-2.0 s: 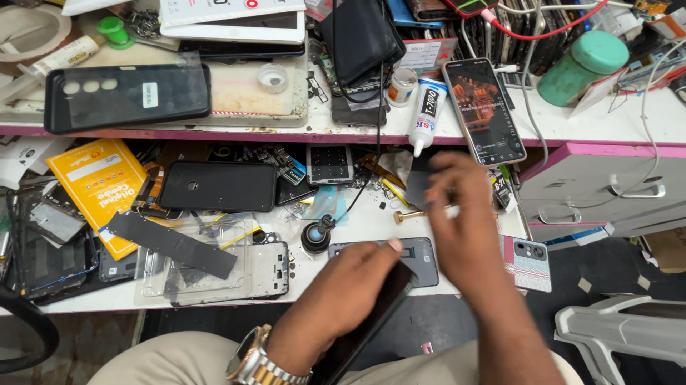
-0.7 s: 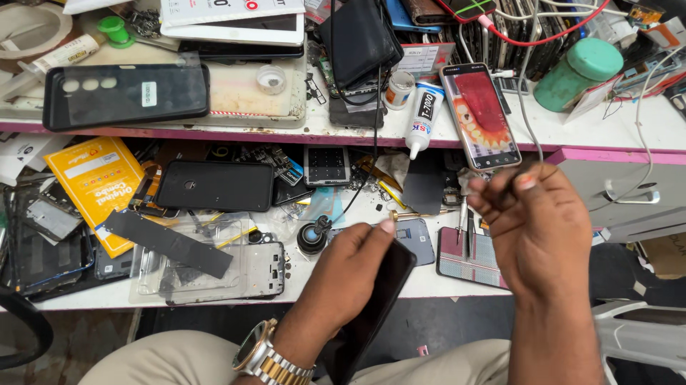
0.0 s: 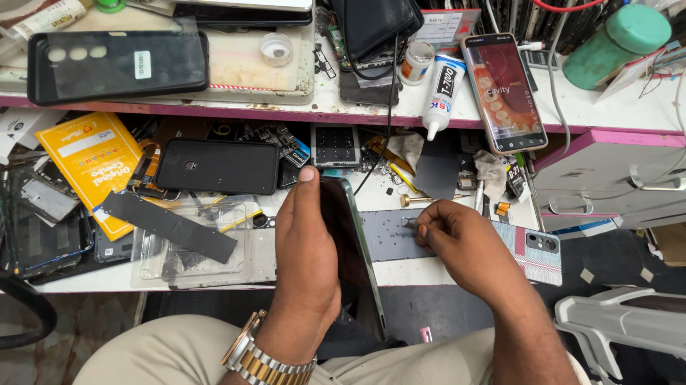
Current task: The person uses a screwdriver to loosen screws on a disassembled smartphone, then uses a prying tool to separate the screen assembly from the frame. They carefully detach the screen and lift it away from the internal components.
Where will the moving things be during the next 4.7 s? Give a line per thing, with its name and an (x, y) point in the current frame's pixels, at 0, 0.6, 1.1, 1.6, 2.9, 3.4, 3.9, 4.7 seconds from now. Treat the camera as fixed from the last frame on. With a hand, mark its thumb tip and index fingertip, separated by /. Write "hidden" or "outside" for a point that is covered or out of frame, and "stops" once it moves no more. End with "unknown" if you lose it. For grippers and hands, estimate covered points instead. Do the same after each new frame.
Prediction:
black smartphone with open back: (352, 255) (361, 260) (371, 256) (376, 239) (378, 236) (377, 237) (383, 234) (378, 235)
thin metal prying blade: (412, 225) (514, 168) (461, 183) (433, 228) (430, 227) (428, 228) (436, 261) (419, 235)
left hand: (304, 174)/(340, 189) (316, 177)/(348, 197) (340, 181)/(363, 196) (342, 187)/(353, 207) (357, 195)/(354, 214) (356, 193)/(351, 211) (369, 197)/(354, 221) (378, 209)/(346, 230)
right hand: (426, 230)/(420, 231) (520, 174)/(519, 169) (476, 192)/(474, 171) (443, 239)/(440, 229) (436, 234)/(440, 228) (433, 234)/(438, 229) (420, 231)/(431, 228) (424, 246)/(428, 239)

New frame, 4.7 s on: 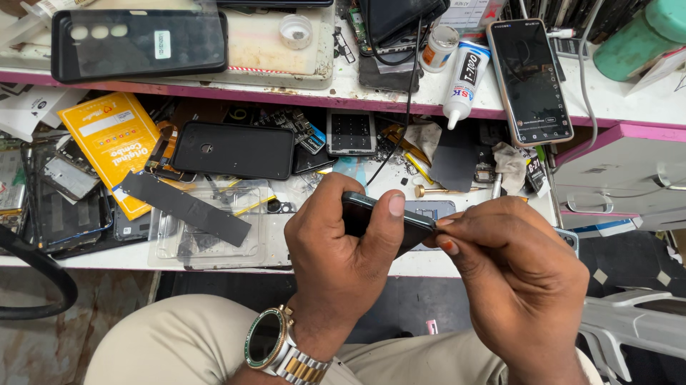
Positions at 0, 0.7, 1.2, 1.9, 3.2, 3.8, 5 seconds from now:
black smartphone with open back: (397, 225) (393, 216) (386, 216) (373, 216) (381, 227) (391, 233) (365, 248)
left hand: (398, 197)/(364, 218) (396, 186)/(358, 211) (397, 187)/(359, 207) (409, 190)/(356, 221) (382, 173)/(361, 209) (399, 190)/(359, 217) (336, 157)/(345, 210)
right hand: (444, 238)/(448, 230) (441, 234)/(453, 223) (434, 231)/(441, 217) (425, 241)/(425, 229) (422, 250)/(412, 235) (423, 257)/(399, 224) (473, 214)/(470, 201)

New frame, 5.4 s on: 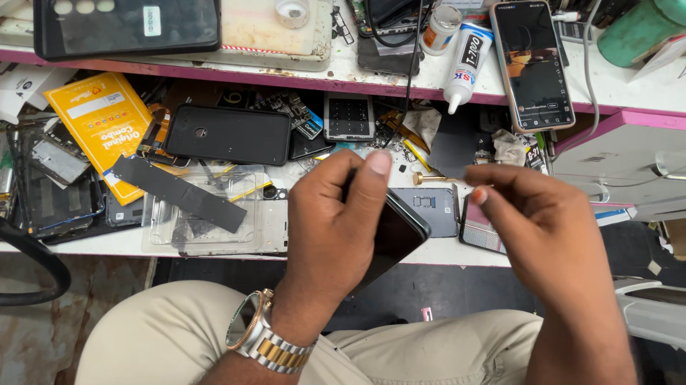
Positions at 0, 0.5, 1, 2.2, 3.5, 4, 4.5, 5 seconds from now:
black smartphone with open back: (388, 233) (413, 238) (363, 182) (347, 180) (357, 179) (409, 206) (421, 192) (470, 210)
left hand: (383, 159)/(371, 203) (427, 198)/(408, 174) (336, 151)/(346, 147) (354, 160)/(279, 114) (438, 222)/(380, 130) (447, 288)/(426, 149) (464, 252)/(363, 123) (466, 289)/(412, 147)
right hand: (477, 196)/(470, 177) (416, 252)/(410, 234) (424, 250)/(440, 202) (440, 241)/(426, 200) (468, 250)/(448, 214) (483, 254)/(484, 217) (455, 231)/(480, 184) (513, 207)/(564, 159)

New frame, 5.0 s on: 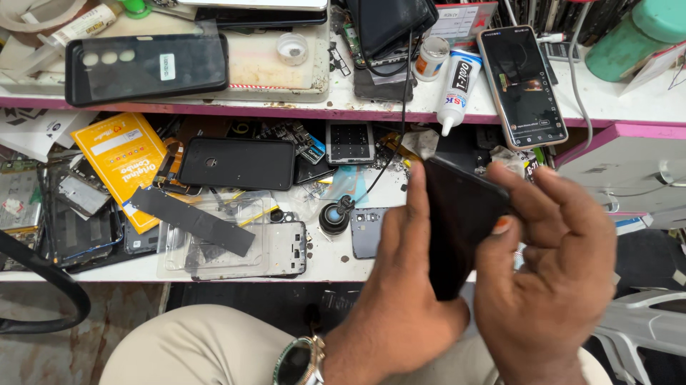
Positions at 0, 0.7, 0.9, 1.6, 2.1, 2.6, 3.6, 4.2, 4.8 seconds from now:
black smartphone with open back: (459, 222) (467, 227) (463, 227) (396, 195) (392, 203) (399, 216) (436, 264) (446, 268) (451, 275)
left hand: (463, 299)/(402, 166) (435, 302)/(423, 172) (425, 295)/(430, 169) (452, 275)/(345, 156) (440, 254)/(374, 138) (451, 271)/(387, 133) (400, 280)/(461, 202) (398, 281)/(465, 192) (401, 290)/(464, 193)
right hand: (498, 218)/(540, 172) (530, 217)/(567, 159) (527, 226)/(553, 157) (434, 262)/(438, 246) (449, 282)/(461, 233) (474, 284)/(519, 241) (470, 271)/(493, 232) (474, 267)/(495, 236) (485, 264)/(478, 246)

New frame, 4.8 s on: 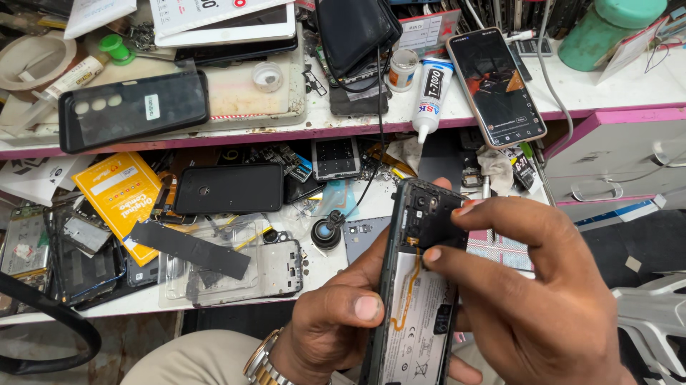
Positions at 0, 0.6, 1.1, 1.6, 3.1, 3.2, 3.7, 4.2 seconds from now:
black smartphone with open back: (420, 283) (419, 285) (416, 283) (425, 272) (427, 253) (427, 254) (425, 257) (329, 242)
left hand: (364, 304)/(435, 200) (381, 309)/(439, 197) (381, 300)/(436, 195) (445, 316)/(398, 164) (448, 287)/(399, 178) (447, 286)/(401, 178) (449, 295)/(404, 186) (298, 196)/(313, 165)
right hand: (456, 270)/(442, 253) (464, 245)/(470, 235) (455, 261)/(454, 237) (459, 257)/(468, 210) (491, 272)/(475, 182) (491, 274)/(478, 184) (491, 275)/(488, 187) (493, 209)/(491, 196)

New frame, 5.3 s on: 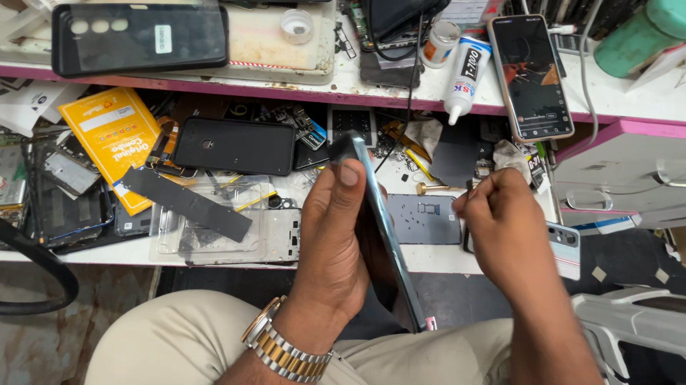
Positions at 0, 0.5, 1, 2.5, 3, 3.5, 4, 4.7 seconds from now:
black smartphone with open back: (381, 233) (403, 236) (413, 232) (418, 227) (419, 231) (404, 253) (384, 236) (374, 238)
thin metal prying blade: (469, 190) (472, 208) (476, 239) (474, 245) (476, 250) (503, 208) (480, 201) (480, 201)
left hand: (349, 165)/(371, 164) (425, 208)/(403, 196) (445, 231)/(406, 209) (456, 253)/(395, 226) (458, 261)/(403, 222) (452, 230)/(410, 175) (368, 172)/(364, 152) (347, 175)/(331, 128)
right hand: (479, 197)/(480, 202) (491, 232)/(499, 224) (492, 247)/(504, 240) (486, 252)/(491, 242) (495, 258)/(495, 251) (511, 225)/(516, 208) (447, 270)/(437, 237) (414, 303)/(402, 278)

